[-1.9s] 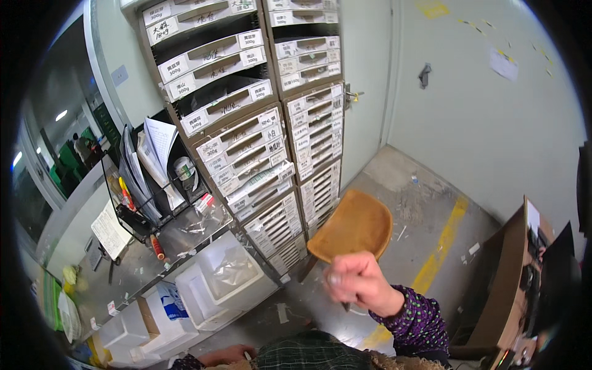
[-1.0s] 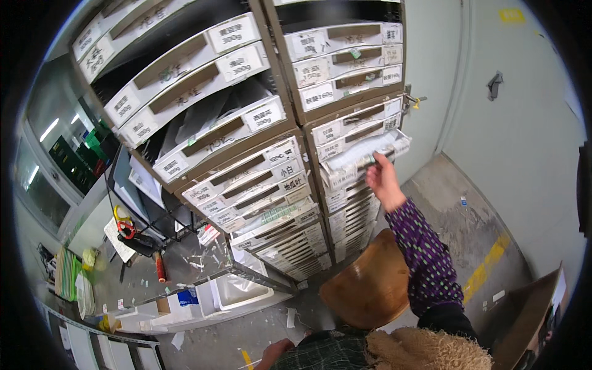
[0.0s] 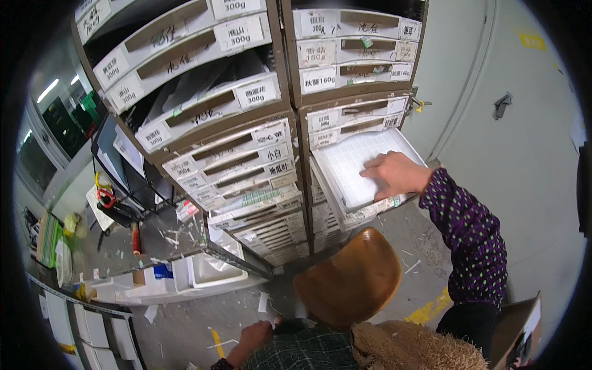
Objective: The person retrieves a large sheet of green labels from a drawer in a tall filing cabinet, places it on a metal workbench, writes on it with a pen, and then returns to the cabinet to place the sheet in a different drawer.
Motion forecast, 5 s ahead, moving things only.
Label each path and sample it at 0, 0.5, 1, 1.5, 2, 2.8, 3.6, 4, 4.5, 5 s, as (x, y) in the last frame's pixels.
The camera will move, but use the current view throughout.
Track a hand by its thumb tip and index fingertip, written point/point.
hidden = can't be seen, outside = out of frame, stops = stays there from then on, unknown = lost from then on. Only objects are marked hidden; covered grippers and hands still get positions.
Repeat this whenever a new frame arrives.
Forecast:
left hand: (272, 332)/(268, 330) (277, 330)/(275, 322) (278, 330)/(274, 325) (277, 331)/(273, 326) (280, 331)/(276, 325) (279, 334)/(275, 329) (295, 328)/(290, 322) stops
right hand: (377, 199)/(364, 170) (382, 187)/(383, 183) (378, 186)/(375, 175) (375, 194)/(369, 183) (375, 183)/(375, 178) (372, 185)/(371, 178) (379, 194)/(375, 173) (378, 188)/(373, 171) (378, 190)/(374, 183) (379, 189)/(375, 182)

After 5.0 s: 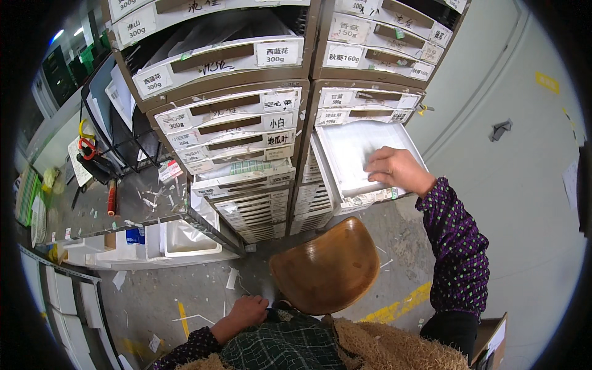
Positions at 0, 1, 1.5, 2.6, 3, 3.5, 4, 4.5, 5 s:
white plastic drawer: (370, 180) (370, 180) (370, 180) (345, 142) (127, 223) hidden hidden hidden hidden
large sheet of green labels: (361, 155) (387, 145) (329, 245) (115, 309) (68, 313) (35, 264) (34, 214) (60, 225) (58, 223)
black tethered pen: (75, 199) (75, 199) (75, 199) (75, 199) (75, 199) (83, 200) (72, 187) (47, 200) (53, 207)
left hand: (267, 313)/(263, 305) (311, 222)/(295, 157) (285, 278)/(309, 222) (110, 321)/(109, 316) (70, 327)/(65, 321) unknown
right hand: (375, 179)/(372, 172) (463, 215)/(469, 208) (404, 318)/(399, 303) (353, 132)/(351, 140) (97, 226)/(101, 226) (78, 193)/(86, 188) (73, 184)/(77, 185) (49, 200)/(50, 198) (54, 211)/(55, 209)

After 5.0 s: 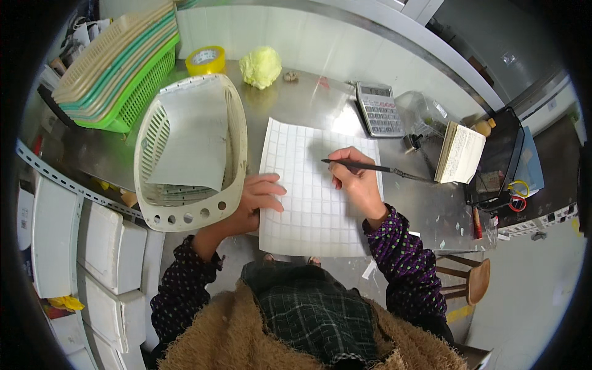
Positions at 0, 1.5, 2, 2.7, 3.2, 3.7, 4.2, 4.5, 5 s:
large sheet of green labels: (318, 191) (318, 191) (318, 191) (323, 193) (323, 205) (317, 230) (382, 221) (428, 210) (421, 223)
black tethered pen: (357, 166) (358, 179) (360, 186) (393, 176) (398, 186) (398, 191) stops
left hand: (273, 217)/(277, 212) (276, 213)/(276, 210) (275, 212)/(275, 209) (277, 214)/(277, 209) (269, 230)/(268, 218) (262, 258)/(247, 229) (309, 265)/(287, 243) (301, 238)/(315, 223) (330, 220)/(333, 200)
right hand: (331, 167)/(330, 162) (336, 172)/(340, 176) (336, 181)/(342, 186) (378, 171)/(378, 182) (396, 193)/(404, 190) (357, 231)/(354, 230) (388, 228)/(395, 224) (445, 237)/(453, 223) (461, 226)/(465, 218)

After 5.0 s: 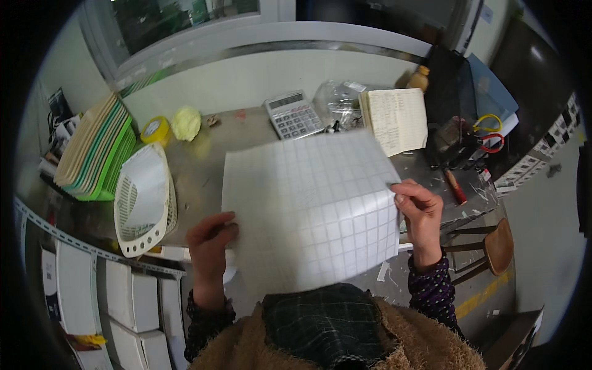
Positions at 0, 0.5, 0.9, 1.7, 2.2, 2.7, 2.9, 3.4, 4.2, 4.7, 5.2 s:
large sheet of green labels: (313, 211) (291, 190) (287, 210) (198, 213) (129, 195) (143, 176) (147, 174) (166, 184) hidden hidden hidden
left hand: (233, 231)/(229, 213) (228, 231)/(221, 208) (230, 243)/(230, 228) (163, 250)/(163, 230) (136, 206)/(134, 203) (162, 205)/(156, 188) (159, 196)/(153, 180) (383, 275)/(388, 269) (469, 281)/(470, 276) (464, 251)/(463, 243) (506, 224)/(506, 219)
right hand: (396, 198)/(393, 187) (375, 199)/(376, 174) (354, 213)/(359, 205) (366, 180)/(353, 167) (303, 219)/(303, 212) (329, 265)/(335, 258) (351, 279)/(354, 272) (416, 308)/(419, 308) (495, 276)/(497, 273) (551, 175)/(545, 180) (559, 153)/(557, 154)

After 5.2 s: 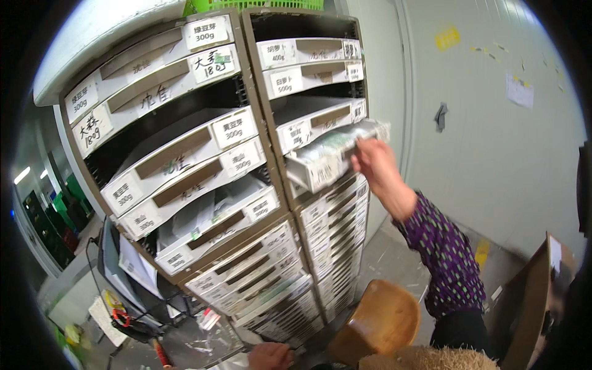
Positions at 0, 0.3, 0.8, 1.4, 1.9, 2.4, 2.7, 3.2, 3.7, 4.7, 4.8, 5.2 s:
white drawer marked 150g: (344, 155) (384, 172) stops
stack of full green label sheets: hidden hidden hidden hidden (366, 174) (366, 174) (366, 174) (366, 174) (360, 184) (353, 166) stops
bunch of partly used label sheets: (331, 145) (331, 145) (371, 152) (361, 154) (337, 129) (358, 133) (342, 132) (343, 155) (344, 160) (339, 157) stops
left hand: (291, 354)/(288, 347) (300, 275)/(298, 256) (367, 175)/(359, 140) (374, 168)/(359, 141) (344, 124)/(339, 121) (370, 148)/(347, 111) (343, 129)/(340, 114) (346, 133)/(386, 98) (346, 133)/(354, 131) (351, 137)/(348, 134) (355, 142)/(350, 136) (357, 143)/(350, 135)
right hand: (359, 139)/(361, 144) (429, 191)/(424, 190) (405, 146)/(397, 130) (379, 148)/(381, 141) (400, 156)/(387, 144) (369, 119)/(376, 127) (388, 157)/(374, 145) (393, 169)/(380, 162) (386, 175)/(374, 163) (370, 150)/(373, 142) (371, 149)/(374, 141) (374, 152)/(381, 142)

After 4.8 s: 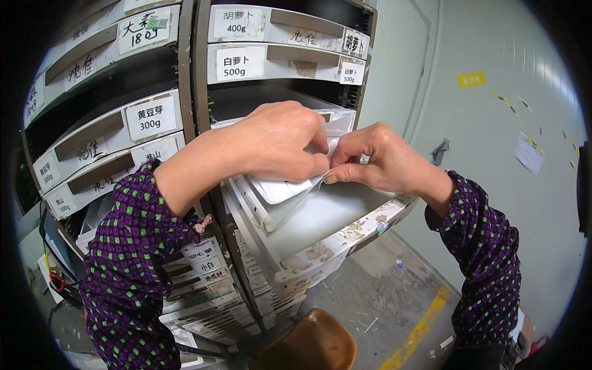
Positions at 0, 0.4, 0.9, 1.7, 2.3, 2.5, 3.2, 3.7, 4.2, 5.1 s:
stack of full green label sheets: (296, 202) (303, 203) (308, 214) (300, 204) (304, 207) (308, 205) (313, 203) (509, 141) (308, 352) outside
bunch of partly used label sheets: (291, 182) (290, 179) (295, 179) (290, 168) (292, 174) (293, 175) (298, 169) (317, 148) (320, 145) (325, 140)
left hand: (313, 167)/(312, 155) (315, 168)/(312, 154) (303, 154)/(301, 150) (301, 145)/(301, 138) (307, 146)/(307, 140) (309, 150)/(308, 145) (314, 144)/(301, 148) (309, 134)/(316, 129) (326, 166)/(328, 154) (300, 111)/(318, 104)
right hand: (332, 181)/(341, 171) (337, 186)/(352, 174) (352, 207)/(343, 188) (350, 192)/(341, 183) (342, 197)/(344, 187) (342, 195)/(340, 186) (349, 174)/(350, 167) (562, 236)/(570, 229) outside (382, 130)/(390, 129)

